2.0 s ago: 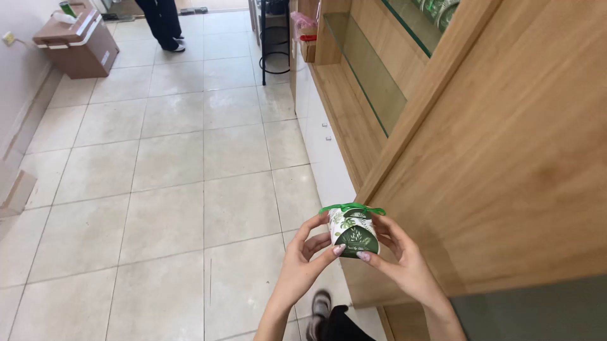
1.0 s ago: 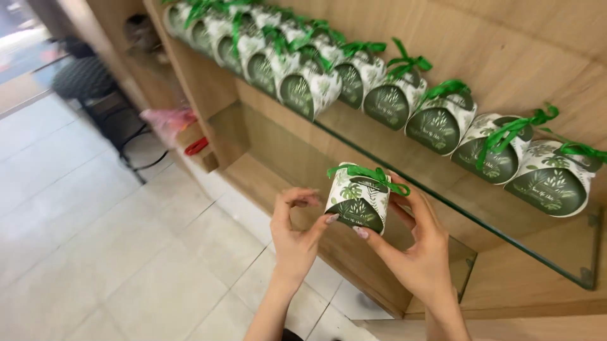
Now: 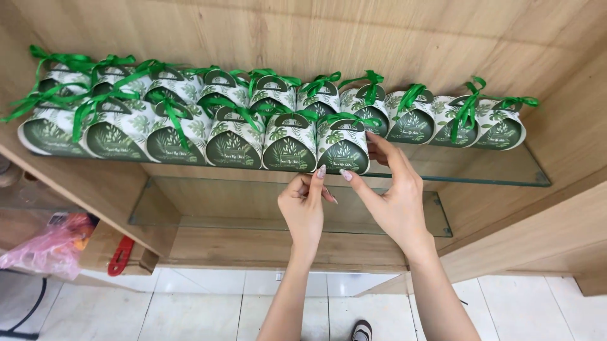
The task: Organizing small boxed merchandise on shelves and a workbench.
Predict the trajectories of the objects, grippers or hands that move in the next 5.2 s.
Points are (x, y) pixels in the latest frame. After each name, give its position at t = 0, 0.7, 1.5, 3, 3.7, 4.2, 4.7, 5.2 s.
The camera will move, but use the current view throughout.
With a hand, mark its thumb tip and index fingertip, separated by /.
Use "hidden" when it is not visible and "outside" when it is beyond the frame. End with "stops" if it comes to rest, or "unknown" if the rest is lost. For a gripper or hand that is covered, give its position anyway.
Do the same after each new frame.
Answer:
green leaf-print gift box with ribbon: (342, 147) (323, 155) hidden hidden hidden hidden hidden hidden
left hand: (321, 170)/(324, 189) (411, 230)/(417, 252) outside outside outside outside outside outside
right hand: (348, 174)/(370, 133) (504, 275)/(549, 243) unknown

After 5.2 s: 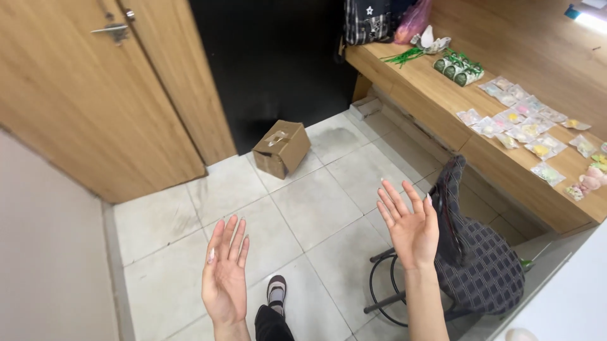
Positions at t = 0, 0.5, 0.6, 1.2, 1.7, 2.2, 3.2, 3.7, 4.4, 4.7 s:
green leaf-print gift box with ribbon: (467, 76) (467, 76) (467, 76) (467, 76) (467, 76) (467, 76) (467, 76) (469, 83) (542, 25) (567, 22)
left hand: (212, 252)/(223, 222) (235, 86)/(250, 77) (251, 80)/(266, 74) (330, 29)/(337, 31) (428, 35)/(436, 40) (471, 6)/(478, 10) (464, 78)/(483, 65) (467, 85)/(475, 81) (533, 26)/(547, 20) (564, 13)/outside
right hand: (428, 198)/(403, 181) (390, 97)/(385, 91) (400, 94)/(397, 89) (456, 60)/(452, 57) (526, 79)/(523, 78) (545, 28)/(544, 29) (573, 34)/(568, 37) (576, 45)/(571, 50) (565, 30)/(555, 38) (575, 37)/(563, 34)

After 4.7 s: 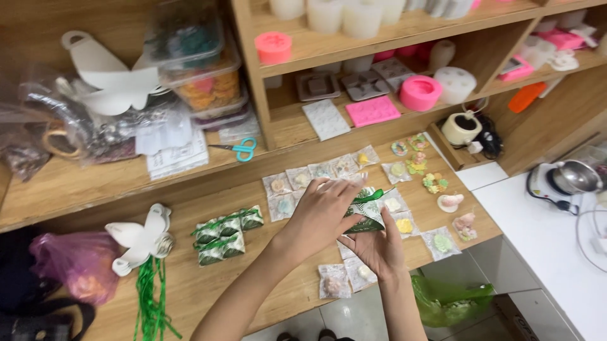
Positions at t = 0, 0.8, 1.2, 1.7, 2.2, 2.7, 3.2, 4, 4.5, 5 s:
green leaf-print gift box with ribbon: (365, 210) (430, 271) outside outside hidden hidden hidden hidden hidden hidden
left hand: (361, 220)/(364, 179) (403, 282)/(405, 236) outside outside unknown
right hand: (385, 206)/(353, 199) (464, 283)/(424, 250) outside outside unknown

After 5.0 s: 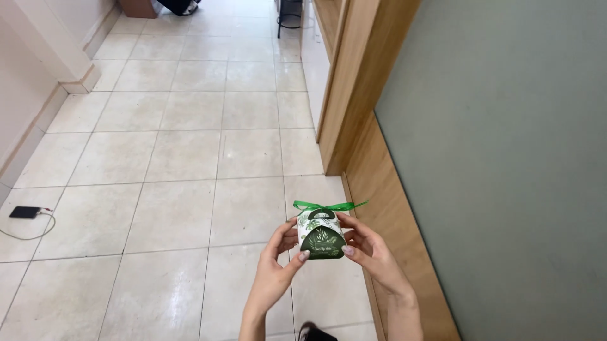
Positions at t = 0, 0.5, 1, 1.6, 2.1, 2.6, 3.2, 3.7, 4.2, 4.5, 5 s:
green leaf-print gift box with ribbon: (321, 234) (299, 110) (278, 30) outside outside outside outside outside outside stops
left hand: (308, 252)/(296, 218) (289, 132)/(286, 116) (271, 49)/(271, 37) outside outside outside outside outside outside outside outside
right hand: (343, 249)/(338, 215) (312, 124)/(313, 114) (290, 52)/(294, 44) outside outside outside outside outside outside outside outside

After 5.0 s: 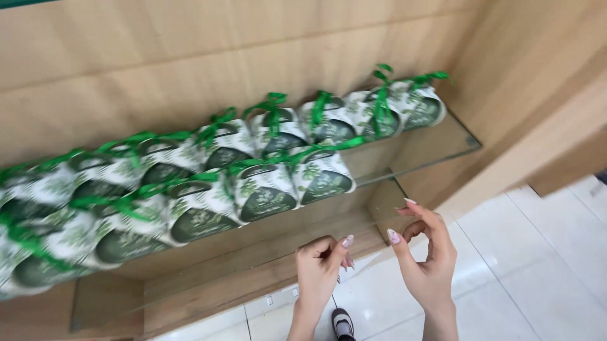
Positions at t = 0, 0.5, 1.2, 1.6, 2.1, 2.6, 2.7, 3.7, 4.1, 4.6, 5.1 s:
left hand: (349, 239)/(342, 262) (448, 279)/(432, 299) outside outside outside outside outside outside outside outside outside
right hand: (391, 234)/(410, 203) (522, 299)/(543, 281) outside outside outside outside outside outside outside outside outside

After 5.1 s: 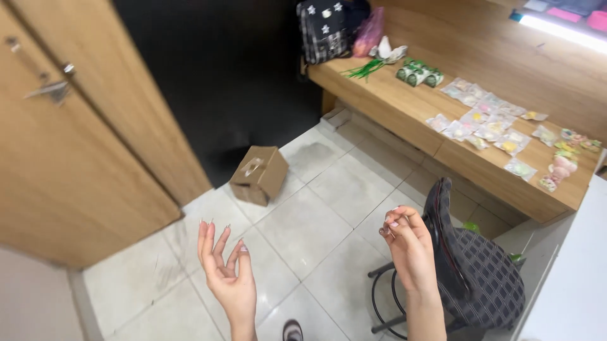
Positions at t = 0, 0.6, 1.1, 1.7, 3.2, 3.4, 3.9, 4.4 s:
green leaf-print gift box with ribbon: (405, 73) (405, 73) (405, 73) (405, 73) (406, 55) (414, 30) (425, 9) (437, 17)
left hand: (244, 248)/(212, 225) (279, 119)/(266, 100) (334, 48)/(329, 31) (381, 18)/(385, 7) (403, 54)/(409, 48) (410, 29)/(416, 25) outside (421, 16)/(435, 14)
right hand: (395, 224)/(396, 213) (379, 120)/(382, 114) (418, 53)/(420, 49) (425, 25)/(427, 22) (448, 36)/(451, 34) (437, 23)/(449, 19) (417, 18)/(437, 13) (429, 17)/(449, 20)

